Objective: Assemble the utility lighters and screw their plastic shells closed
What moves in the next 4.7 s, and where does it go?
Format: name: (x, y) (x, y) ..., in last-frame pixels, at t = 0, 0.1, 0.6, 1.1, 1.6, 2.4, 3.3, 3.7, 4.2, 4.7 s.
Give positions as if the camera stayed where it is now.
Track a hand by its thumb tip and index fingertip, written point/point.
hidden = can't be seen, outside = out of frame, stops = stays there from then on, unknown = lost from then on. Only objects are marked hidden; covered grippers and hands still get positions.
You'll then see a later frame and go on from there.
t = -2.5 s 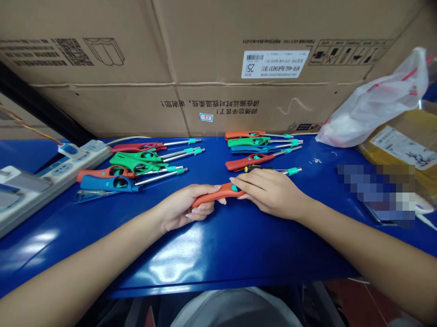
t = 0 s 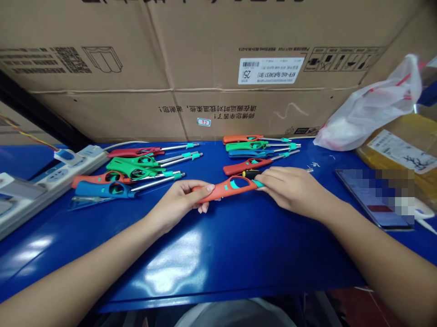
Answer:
orange utility lighter: (237, 185) (238, 187) (236, 187) (238, 186) (256, 214) (251, 200) (253, 202) (257, 209) (252, 207) (252, 207)
black and yellow screwdriver: (255, 174) (255, 174) (255, 174) (255, 174) (256, 176) (290, 153) (282, 157) (274, 161) (260, 170) (257, 173)
left hand: (219, 189)/(215, 197) (219, 189)/(216, 199) (220, 189)/(218, 196) (214, 179)/(216, 182) (225, 221)/(241, 207) (225, 209)/(228, 196) (225, 213)/(229, 201) (231, 224)/(234, 201) (228, 212)/(232, 202) (228, 210)/(229, 210)
right hand: (261, 187)/(255, 184) (261, 188)/(255, 185) (260, 188)/(252, 187) (252, 192)/(250, 189) (259, 174)/(258, 171) (286, 157)/(283, 148) unknown

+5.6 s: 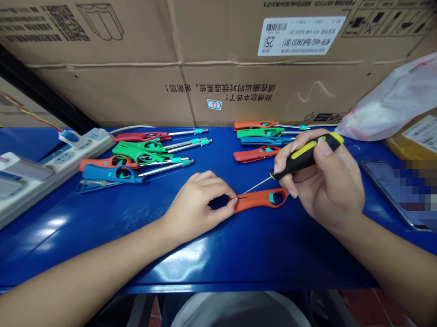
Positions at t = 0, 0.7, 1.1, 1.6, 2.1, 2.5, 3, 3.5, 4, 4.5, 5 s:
orange utility lighter: (270, 198) (269, 198) (265, 199) (266, 201) (265, 205) (264, 205) (261, 205) (269, 204) stops
black and yellow screwdriver: (296, 162) (291, 168) (289, 165) (286, 172) (278, 181) (276, 184) (268, 179) (259, 177) (262, 178) (255, 184) (252, 179)
left hand: (236, 201)/(236, 204) (234, 201)/(235, 204) (234, 200)/(235, 202) (242, 216)/(247, 201) (249, 223)/(250, 201) (241, 217)/(247, 206) (243, 219)/(251, 204) stops
right hand: (314, 139)/(298, 151) (302, 153)/(292, 158) (280, 166)/(286, 158) (276, 180)/(277, 159) (264, 195)/(265, 167) (261, 199)/(261, 171) (254, 197)/(263, 152) (244, 184)/(237, 160) (258, 180)/(247, 160) (265, 189)/(237, 162) (266, 184)/(238, 163)

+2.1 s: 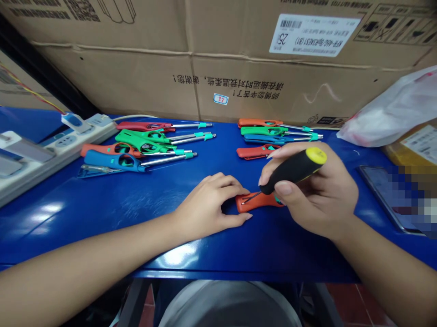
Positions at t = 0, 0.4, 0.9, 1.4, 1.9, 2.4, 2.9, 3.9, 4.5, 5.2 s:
black and yellow screwdriver: (285, 174) (283, 177) (276, 172) (267, 169) (270, 170) (264, 175) (261, 170) (273, 176) (268, 177) (268, 172)
left hand: (249, 216)/(252, 196) (242, 211)/(248, 200) (244, 213)/(252, 198) (243, 213)/(252, 200) (244, 214)/(251, 201) (243, 213)/(251, 199) (244, 213)/(251, 199) (242, 213)/(252, 200) (242, 213)/(251, 202) (247, 213)/(252, 200)
right hand: (270, 187)/(275, 160) (266, 191)/(270, 163) (260, 189)/(275, 144) (251, 176)/(247, 152) (266, 172)/(256, 153) (274, 180)/(248, 152) (274, 176)/(248, 154) (254, 185)/(246, 149) (261, 185)/(242, 147) (267, 177)/(239, 140)

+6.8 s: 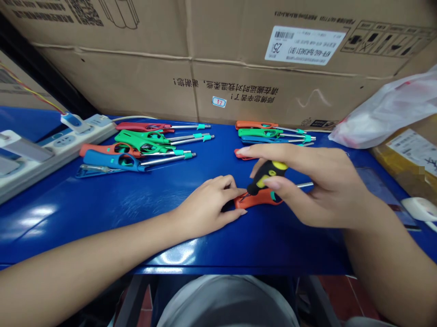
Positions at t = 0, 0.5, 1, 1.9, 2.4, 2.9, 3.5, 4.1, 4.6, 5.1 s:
orange utility lighter: (267, 197) (263, 201) (266, 197) (271, 191) (253, 196) (249, 183) (248, 169) (219, 135) (234, 122) (244, 124)
black and yellow screwdriver: (265, 176) (265, 174) (259, 172) (261, 175) (290, 164) (284, 181) (279, 166) (278, 134) (274, 143) (271, 157)
blue utility lighter: (266, 140) (266, 140) (266, 140) (266, 140) (266, 140) (266, 140) (266, 140) (266, 139) (260, 150) (254, 164)
green utility lighter: (266, 133) (266, 133) (266, 133) (266, 133) (266, 133) (266, 133) (266, 133) (265, 129) (261, 139) (253, 152)
orange utility lighter: (264, 125) (264, 125) (264, 125) (264, 125) (264, 125) (264, 125) (264, 125) (264, 125) (266, 125) (254, 139)
left hand: (244, 211)/(248, 198) (243, 210)/(247, 199) (244, 211)/(247, 198) (243, 208)/(243, 201) (233, 207)/(236, 187) (236, 186)/(235, 182) (233, 174)/(236, 173) (207, 146)/(208, 141) (219, 133)/(221, 126) unknown
right hand: (263, 178)/(240, 155) (251, 189)/(244, 153) (260, 179)/(243, 161) (255, 186)/(240, 151) (281, 173)/(273, 156) (269, 191)/(272, 191) (269, 168)/(267, 165) (266, 135)/(264, 125) (261, 145)/(258, 135) (259, 158)/(253, 145)

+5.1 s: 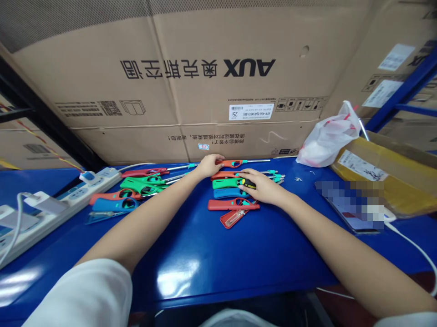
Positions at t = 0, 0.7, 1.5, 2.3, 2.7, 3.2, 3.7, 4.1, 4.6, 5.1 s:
orange utility lighter: (223, 162) (233, 163) stops
black and yellow screwdriver: (249, 184) (261, 193) (262, 198) hidden hidden (254, 197) stops
red lighter shell half (cover): (233, 204) (234, 208) (223, 203) stops
red lighter shell half (base): (234, 217) (234, 215) (232, 220) (231, 226) (232, 225) (235, 222) (236, 236) stops
clear lighter fuel tank: (232, 218) (232, 218) (232, 218) (226, 217) (223, 216) stops
metal lighter nozzle with wires: (269, 172) (269, 172) (269, 172) (258, 214) (254, 209) (256, 210) (261, 210) (252, 212) (256, 213) (269, 210)
teal lighter trigger: hidden hidden (241, 215) (245, 216) (241, 211) (237, 206) (237, 206) (238, 211) hidden hidden
right hand: (239, 187)/(234, 177) (262, 198)/(258, 199) (258, 202)/(255, 200) (248, 224)/(254, 219) (246, 215)/(250, 216) (257, 210)/(257, 209) (264, 209)/(264, 212) (241, 215)/(247, 215) (242, 215)/(240, 212) (240, 217)/(243, 224)

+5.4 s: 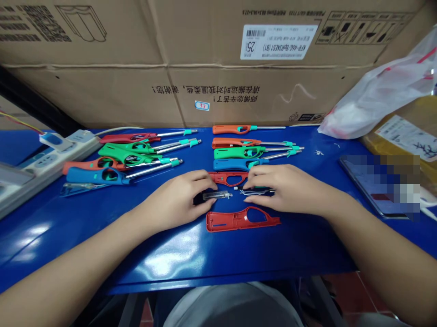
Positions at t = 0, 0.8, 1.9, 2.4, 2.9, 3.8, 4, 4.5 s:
red lighter shell half (base): (240, 220) (229, 208) (227, 210) (227, 210) (230, 209) (228, 201) stops
clear lighter fuel tank: (216, 194) (222, 195) (225, 194) (214, 193) (219, 191) stops
metal lighter nozzle with wires: (266, 191) (272, 191) (257, 190) (254, 190) (261, 192) (271, 196) (269, 200) (266, 198)
left hand: (214, 198)/(221, 193) (219, 216)/(218, 203) (219, 196)/(226, 195) (212, 195)/(214, 194) (213, 218)/(214, 208) (214, 210)/(218, 197) (215, 210)/(219, 198) (215, 211)/(219, 201)
right hand: (248, 197)/(247, 193) (271, 181)/(275, 189) (244, 198)/(243, 192) (253, 185)/(252, 184) unknown

